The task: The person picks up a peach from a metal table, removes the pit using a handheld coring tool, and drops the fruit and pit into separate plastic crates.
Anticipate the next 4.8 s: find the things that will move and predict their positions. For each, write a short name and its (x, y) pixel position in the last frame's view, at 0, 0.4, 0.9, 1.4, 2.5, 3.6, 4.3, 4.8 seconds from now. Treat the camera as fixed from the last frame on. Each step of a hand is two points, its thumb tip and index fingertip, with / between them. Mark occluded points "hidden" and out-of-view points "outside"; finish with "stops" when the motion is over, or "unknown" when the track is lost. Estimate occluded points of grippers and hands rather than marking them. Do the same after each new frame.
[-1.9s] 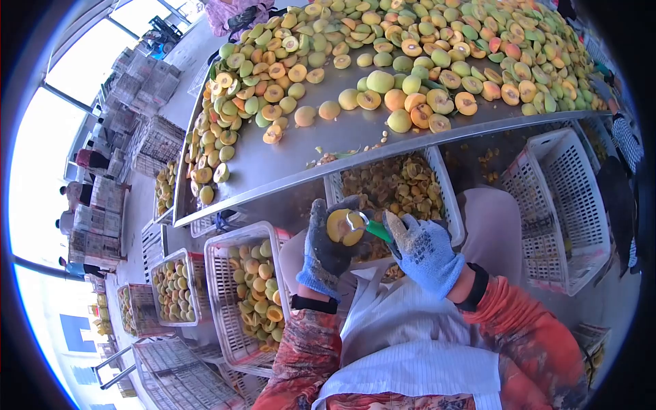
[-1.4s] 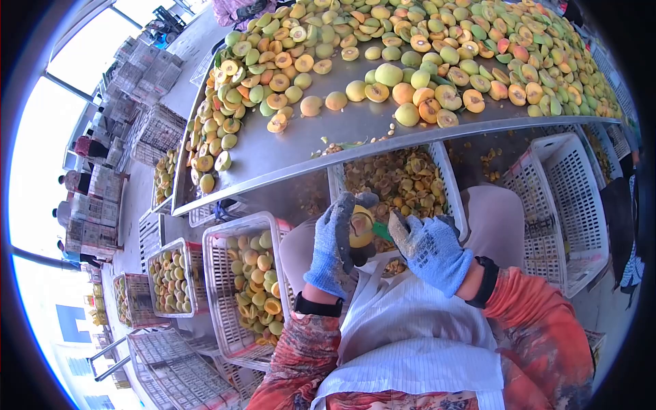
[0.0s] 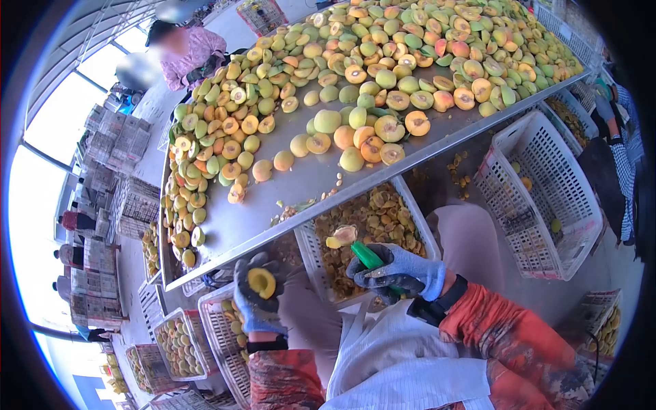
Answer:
green-handled coring tool: (366, 255) (381, 251) (378, 245) (344, 284) (336, 291) (339, 310) (378, 257) (380, 253)
yellow-green peach half: (352, 159) (352, 159) (305, 212) (317, 273) (313, 292) (324, 291) hidden hidden
left hand: (242, 263)/(259, 259) (311, 182)/(301, 165) (289, 199)/(308, 190) (295, 273)/(314, 253) (296, 286)/(303, 268) (310, 270)/(326, 264) (235, 262)/(230, 256) (372, 139)/(362, 145)
right hand: (367, 282)/(363, 269) (387, 261)/(392, 249) (379, 262)/(384, 242) (346, 302)/(354, 277) (360, 295)/(344, 273) (337, 334)/(334, 321) (385, 267)/(390, 256) (386, 263)/(391, 250)

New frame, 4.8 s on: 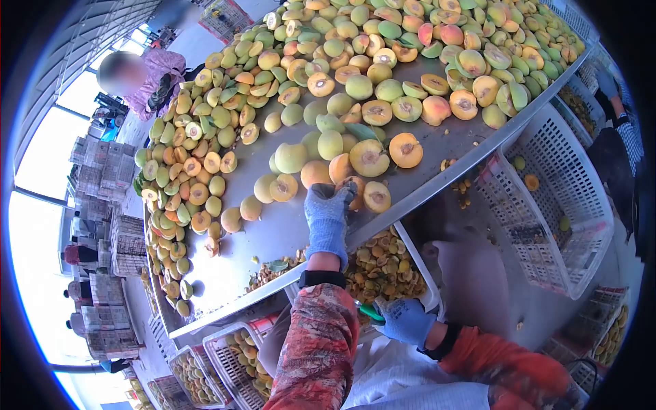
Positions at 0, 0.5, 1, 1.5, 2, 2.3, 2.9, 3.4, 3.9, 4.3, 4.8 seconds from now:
green-handled coring tool: (369, 312) (317, 339) (309, 381) (367, 316) (376, 305) (366, 308) (310, 373) (318, 374) (320, 392) (382, 321) (366, 123)
orange peach half: (352, 192) (287, 328) (289, 352) hidden hidden hidden hidden hidden hidden hidden hidden
yellow peach half: (376, 197) (376, 197) (376, 197) (376, 197) (371, 193) (270, 279) (278, 358) (297, 350) (273, 369) hidden hidden
left hand: (345, 185)/(334, 191) (264, 325)/(279, 306) (264, 345)/(271, 328) (226, 347)/(218, 339) (374, 202)/(352, 181) (258, 270)/(279, 247) (256, 351)/(270, 333) (279, 343)/(291, 327) (243, 354)/(269, 346) (236, 383)/(228, 377) (132, 239)/(123, 235)
right hand: (376, 323)/(380, 307) (340, 351)/(329, 328) (312, 402)/(305, 380) (370, 332)/(374, 312) (381, 318)/(385, 302) (365, 327)/(371, 304) (317, 390)/(308, 365) (319, 398)/(315, 377) outside/(314, 397) (385, 341)/(391, 318) (372, 145)/(363, 115)

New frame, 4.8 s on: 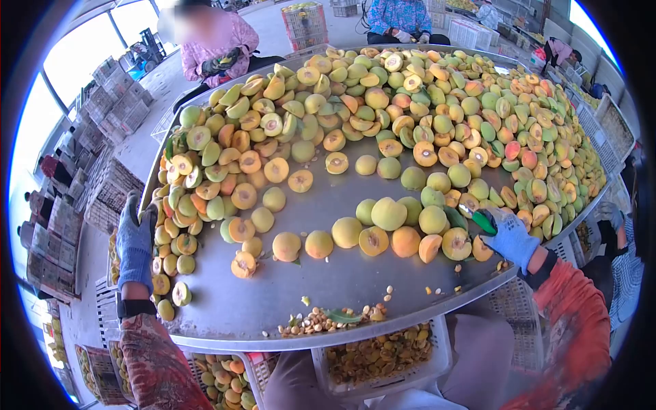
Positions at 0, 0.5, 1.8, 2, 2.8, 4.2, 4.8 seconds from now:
green-handled coring tool: (482, 220) (379, 87) (328, 172) (346, 184) (378, 387) outside (418, 368)
yellow peach half: hidden hidden (299, 227) (302, 241) (348, 384) (379, 385) (330, 377)
left hand: (151, 213)/(137, 199) (213, 167)/(198, 158) (300, 227)/(296, 193) (303, 238)/(302, 206) (336, 381)/(345, 364) (369, 372)/(372, 365) (307, 366)/(318, 356)
right hand: (481, 240)/(481, 212) (379, 99)/(382, 88) (329, 182)/(335, 172) (345, 196)/(353, 182) (389, 395)/(384, 374) outside (415, 392)/(405, 374)

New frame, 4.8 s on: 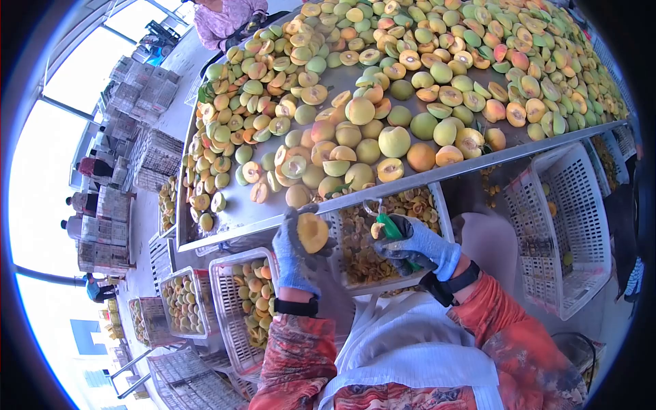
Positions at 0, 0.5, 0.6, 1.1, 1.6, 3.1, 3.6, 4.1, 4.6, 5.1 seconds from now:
green-handled coring tool: (387, 225) (388, 244) (392, 243) (356, 239) (359, 285) (351, 272) (379, 244) (344, 225) (339, 263) (347, 283)
green peach half: (294, 166) (294, 166) (300, 161) (328, 234) (343, 263) (334, 239) hidden hidden hidden hidden
yellow-orange peach half: (298, 196) (298, 196) (298, 196) (298, 196) (298, 196) (298, 196) (298, 196) (287, 222) (328, 250) (336, 260)
left hand: (290, 214)/(303, 211) (297, 164)/(274, 158) (310, 167)/(288, 152) (310, 219)/(331, 205) (324, 249)/(332, 235) (316, 216)/(337, 214) (262, 202)/(251, 204) (267, 212)/(284, 198) (300, 242)/(305, 229) (319, 247)/(327, 233)
right hand: (384, 250)/(378, 234) (387, 257)/(395, 242) (390, 257)/(398, 243) (373, 253)/(364, 223) (359, 303)/(354, 274) (353, 301)/(347, 287) (385, 258)/(391, 241) (354, 239)/(353, 216) (365, 277)/(353, 248) (347, 306)/(346, 281)

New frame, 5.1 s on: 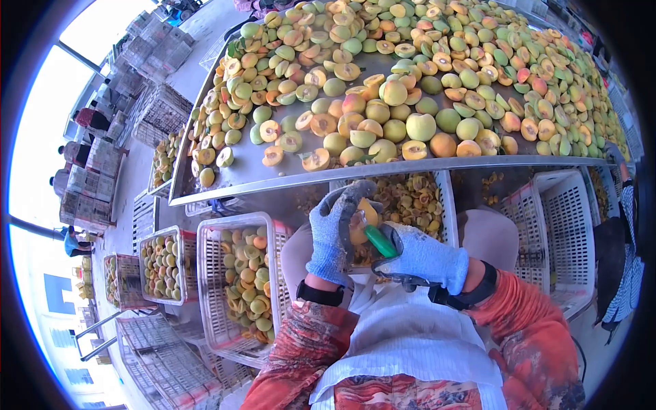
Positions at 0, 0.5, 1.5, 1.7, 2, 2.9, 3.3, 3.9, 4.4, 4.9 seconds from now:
green-handled coring tool: (378, 241) (383, 232) (390, 200) (404, 203) (402, 216) (384, 214) (383, 222) (385, 228) (383, 217) (386, 241)
yellow-orange peach half: (363, 219) (370, 205) (376, 168) (319, 172) hidden hidden hidden hidden hidden hidden
yellow-orange peach half: (316, 159) (316, 159) (316, 159) (316, 159) (316, 159) (358, 203) (367, 211) (369, 207) (371, 201) (373, 214)
left hand: (359, 196)/(366, 185) (362, 178)/(371, 179) (361, 143)/(369, 147) (321, 171)/(313, 156) (264, 196)/(256, 193) (341, 189)/(354, 184) (352, 191)/(359, 186) (354, 192)/(359, 182) (354, 189)/(353, 178) (361, 197)/(364, 189)
right hand: (377, 264)/(376, 240) (386, 254)/(370, 246) (385, 226)/(379, 202) (401, 220)/(407, 204) (402, 229)/(410, 218) (400, 230)/(397, 202) (408, 235)/(401, 208) (401, 243)/(396, 215) (407, 235)/(400, 203) (391, 267)/(389, 236)

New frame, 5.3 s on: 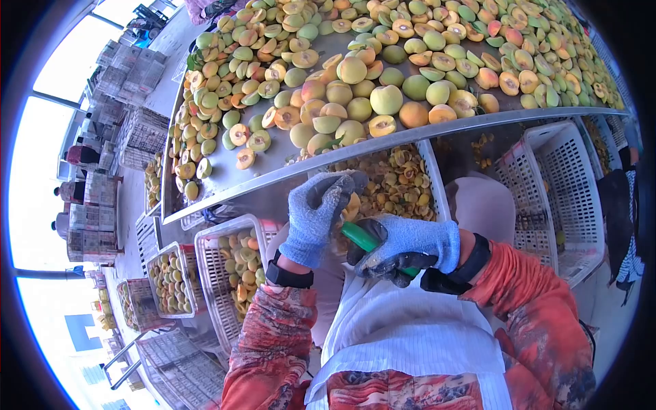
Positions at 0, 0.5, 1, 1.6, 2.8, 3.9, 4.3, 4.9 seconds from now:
green-handled coring tool: (360, 237) (403, 203) (393, 203) (349, 198) (360, 219) (398, 207) (399, 201) (373, 217)
yellow peach half: (302, 135) (302, 135) (294, 128) (325, 201) (338, 206) hidden hidden hidden
yellow-green peach half: (326, 124) (326, 124) (326, 124) (326, 124) (326, 124) (326, 124) (336, 112) (304, 192)
left hand: (338, 179)/(344, 172) (235, 223)/(232, 217) (299, 127)/(285, 125) (306, 175)/(328, 173) (322, 177)/(332, 171) (239, 222)/(234, 222) (336, 111)/(313, 108) (295, 186)/(306, 173)
right hand: (363, 265)/(360, 252) (405, 214)/(406, 196) (397, 215)/(402, 197) (373, 212)/(363, 181) (368, 234)/(363, 204) (397, 223)/(404, 206) (398, 212)/(405, 196) (375, 236)/(382, 213)

